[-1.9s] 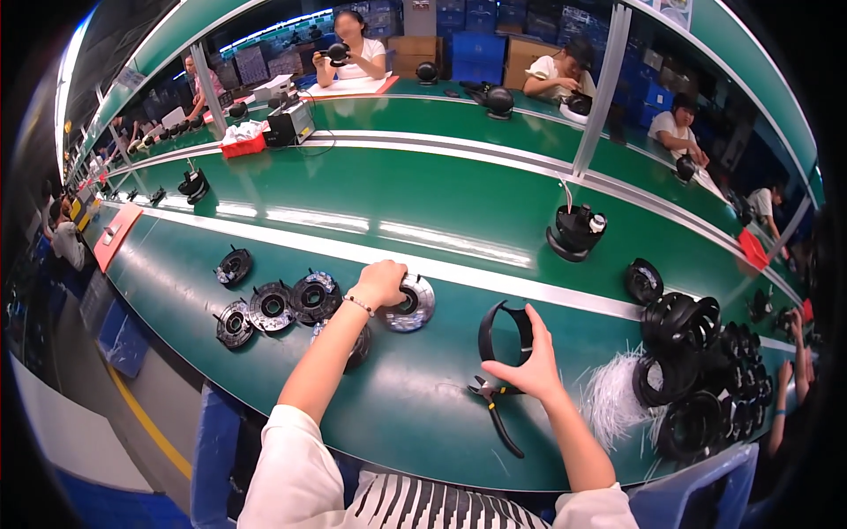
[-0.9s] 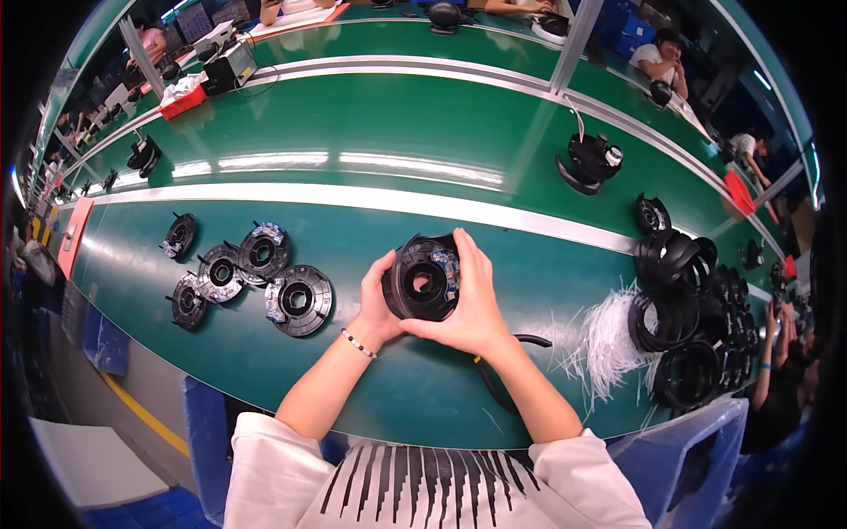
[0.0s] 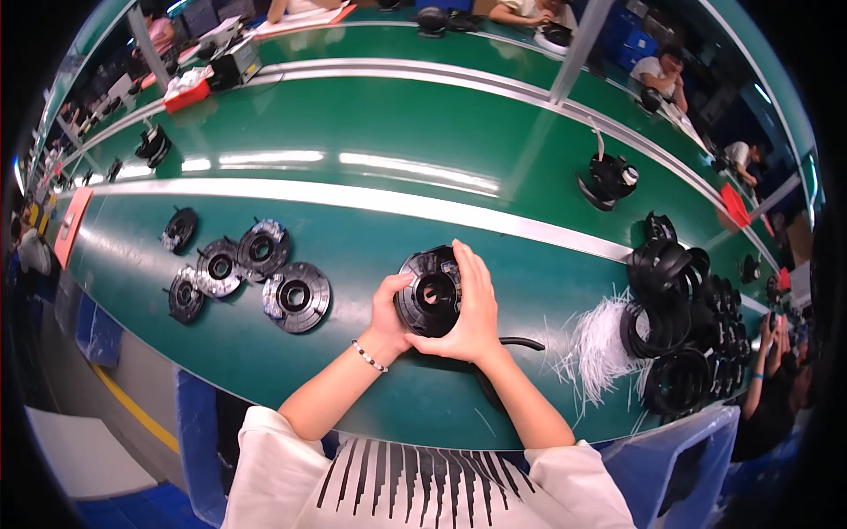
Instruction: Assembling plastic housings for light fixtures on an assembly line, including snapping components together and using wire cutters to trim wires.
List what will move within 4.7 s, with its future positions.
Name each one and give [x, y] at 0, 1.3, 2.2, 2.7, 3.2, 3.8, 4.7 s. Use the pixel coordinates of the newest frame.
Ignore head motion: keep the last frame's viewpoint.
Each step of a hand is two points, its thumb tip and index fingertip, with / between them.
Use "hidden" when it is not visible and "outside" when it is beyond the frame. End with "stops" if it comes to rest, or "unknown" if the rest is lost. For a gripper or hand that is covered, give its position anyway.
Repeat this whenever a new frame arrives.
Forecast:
black round plate with circuit board: [430, 292] [500, 182] stops
black round plate with circuit board: [295, 296] [295, 296] [326, 234] [341, 273] [343, 277] [358, 246] [369, 166]
black round plate with circuit board: [263, 247] [263, 247] [263, 247] [263, 247] [263, 247] [263, 247] [239, 244]
black plastic ring housing: [431, 287] [500, 182] stops
black plastic ring housing: hidden [630, 289] [424, 251] [348, 267] [349, 275] [361, 244] [368, 164]
left hand: [411, 270]/[442, 261] [290, 281]/[294, 249] [321, 248]/[314, 228] [305, 248]/[352, 240] [304, 245]/[357, 244] [325, 218]/[352, 215] [235, 239]/[240, 210]
right hand: [416, 331]/[460, 246] [617, 320]/[621, 315] [396, 280]/[445, 213] [325, 312]/[381, 221] [327, 315]/[371, 228] [353, 299]/[403, 236] [518, 295]/[520, 293]

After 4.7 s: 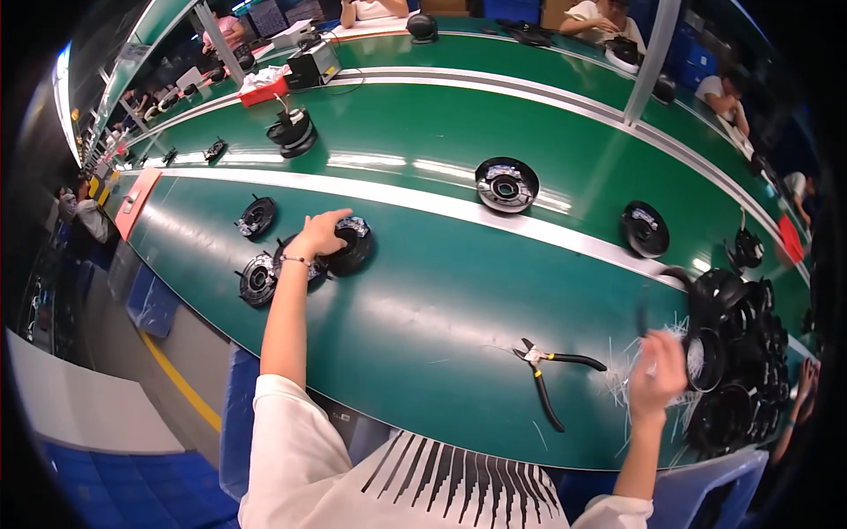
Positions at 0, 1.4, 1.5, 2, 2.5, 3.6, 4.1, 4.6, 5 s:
black round plate with circuit board: [347, 245] [380, 273] [376, 271] [343, 265] [295, 244] [323, 141] [261, 130] stops
black round plate with circuit board: [299, 263] [299, 263] [299, 263] [299, 263] [299, 263] [299, 263] [299, 263] [257, 204] [282, 213]
black plastic ring housing: [666, 304] [402, 261] [392, 258] [331, 257] [289, 238] [313, 140] [261, 130] stops
black plastic ring housing: hidden hidden hidden hidden hidden [622, 330] [563, 314] [357, 251] [332, 241]
left hand: [341, 238]/[349, 207] [389, 242]/[435, 243] [384, 241]/[430, 242] [364, 235]/[413, 245] [327, 237]/[377, 234] [365, 143]/[359, 144] [233, 216]/[228, 198] [257, 202]/[255, 187] [278, 218]/[283, 200]
right hand: [649, 342]/[652, 340] [407, 301]/[479, 239] [397, 303]/[472, 239] [363, 310]/[425, 233] [336, 295]/[398, 221] [605, 352]/[618, 357] [572, 297]/[581, 303] [338, 285]/[345, 277] [313, 263]/[346, 205]

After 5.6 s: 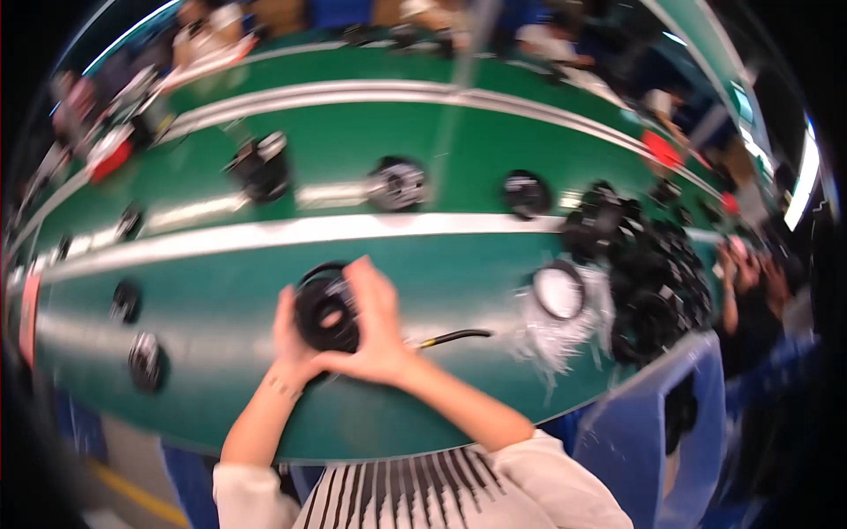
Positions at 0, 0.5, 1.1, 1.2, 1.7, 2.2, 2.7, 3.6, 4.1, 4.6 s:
black round plate with circuit board: [330, 313] [332, 316] [326, 314] [325, 315] [322, 313] [313, 311] [297, 301] [355, 279] [385, 280] [412, 298]
black plastic ring housing: [331, 304] [319, 316] [314, 313] [312, 313] [308, 314] [296, 312] [282, 302] [360, 280] [405, 280] [421, 288]
left hand: [284, 289]/[328, 282] [285, 297]/[325, 283] [268, 297]/[318, 283] [269, 299]/[315, 284] [265, 294]/[310, 281] [242, 296]/[298, 273] [237, 299]/[277, 270] [322, 251]/[352, 256] [371, 249]/[383, 232] [408, 312]/[395, 271]
right hand: [318, 360]/[353, 267] [328, 367]/[340, 268] [312, 367]/[333, 270] [308, 364]/[334, 269] [302, 368]/[316, 263] [294, 364]/[306, 260] [265, 342]/[308, 256] [376, 320]/[365, 303] [416, 312]/[415, 282] [443, 315]/[450, 269]

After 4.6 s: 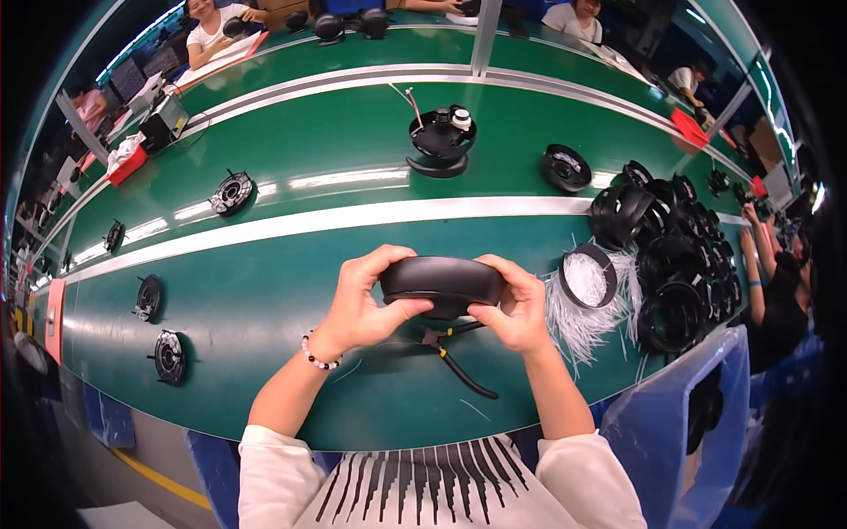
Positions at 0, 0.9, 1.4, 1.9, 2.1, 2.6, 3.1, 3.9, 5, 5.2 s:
black round plate with circuit board: [442, 291] [441, 306] [428, 304] [419, 282] [417, 281] [426, 306] [424, 310] [451, 306] [500, 141] hidden
black plastic ring housing: [442, 283] [441, 297] [428, 293] [419, 272] [417, 271] [426, 295] [424, 302] [450, 302] [501, 138] hidden
left hand: [429, 307]/[416, 266] [433, 310]/[428, 275] [402, 291]/[405, 268] [356, 261]/[376, 243] [362, 266]/[373, 245] [394, 295]/[385, 268] [424, 309]/[406, 248] [421, 339]/[423, 304] [459, 180]/[449, 170] [561, 164]/[538, 152]
right hand: [464, 311]/[471, 265] [450, 319]/[469, 277] [461, 318]/[467, 269] [448, 304]/[455, 260] [445, 297]/[452, 254] [440, 304]/[459, 256] [455, 255]/[450, 275] [496, 264]/[478, 257] [436, 396]/[433, 321] [452, 395]/[446, 326]

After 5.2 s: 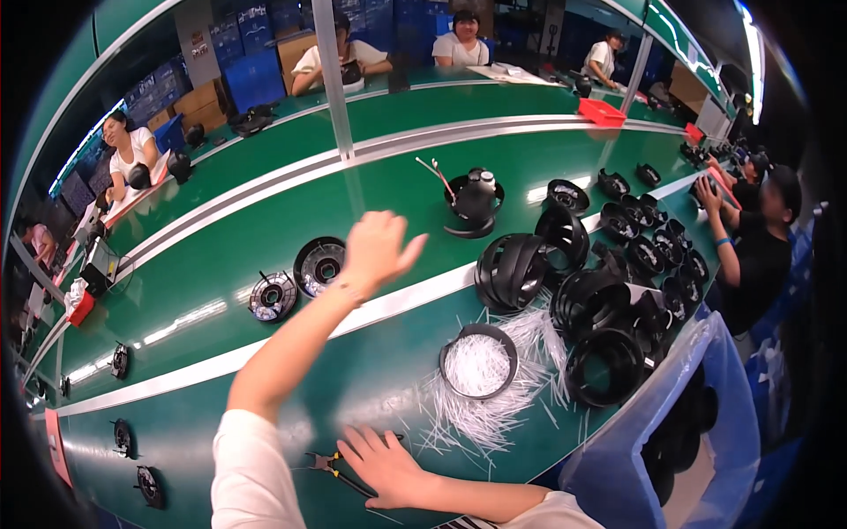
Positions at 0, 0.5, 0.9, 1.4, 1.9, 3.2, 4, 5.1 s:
black lamp assembly with motor and wires: [474, 202] [466, 182] [339, 188] [233, 359] [239, 374] [249, 398] [248, 402] [249, 424]
black and yellow wire cutters: [343, 466] [298, 471] [366, 400] [312, 366] [310, 394] [293, 434] [298, 484] [280, 489]
black round plate with circuit board: [273, 296] [273, 296] [273, 296] [273, 296] [273, 296] [273, 296] [273, 296] [222, 377]
left hand: [424, 240]/[398, 234] [478, 205]/[470, 198] [272, 273]/[271, 231] [197, 441]/[191, 409] [210, 457]/[201, 425] [223, 463]/[217, 437] [218, 466]/[220, 449] [216, 478]/[216, 453]
right hand: [373, 498]/[344, 443] [337, 494]/[313, 456] [376, 425]/[368, 392] [371, 384]/[317, 390] [369, 411]/[315, 414] [330, 435]/[302, 442] [329, 502]/[301, 458] [238, 396]/[230, 394]

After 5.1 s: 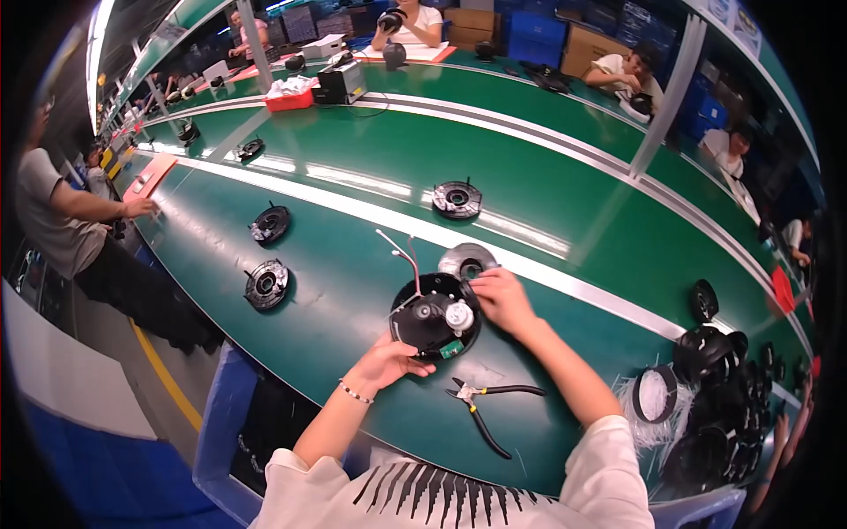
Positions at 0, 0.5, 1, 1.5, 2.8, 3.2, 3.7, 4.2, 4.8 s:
black lamp assembly with motor and wires: [435, 317] [451, 336] [456, 333] [443, 319] [446, 316] [435, 317] [460, 319] [485, 338] [496, 297]
black and yellow wire cutters: [483, 403] [483, 403] [483, 403] [483, 403] [483, 403] [492, 405] [536, 330] [517, 322] [580, 353]
black round plate with circuit board: [468, 267] [408, 267] stops
black round plate with circuit board: [457, 200] [462, 201] [348, 228] stops
left hand: [409, 351]/[424, 327] [410, 362]/[435, 345] [418, 358]/[445, 334] [413, 344]/[425, 340] [417, 341]/[431, 335] [402, 345]/[415, 342] [439, 354]/[440, 301] [461, 369]/[467, 307] [478, 336]/[466, 283]
right hand: [482, 295]/[478, 288] [459, 219]/[469, 202] [422, 208]/[414, 213] [498, 295]/[495, 280] [488, 440]/[509, 375] [509, 431]/[514, 392] [570, 367]/[571, 318] [566, 339]/[540, 305] [571, 387]/[596, 353]

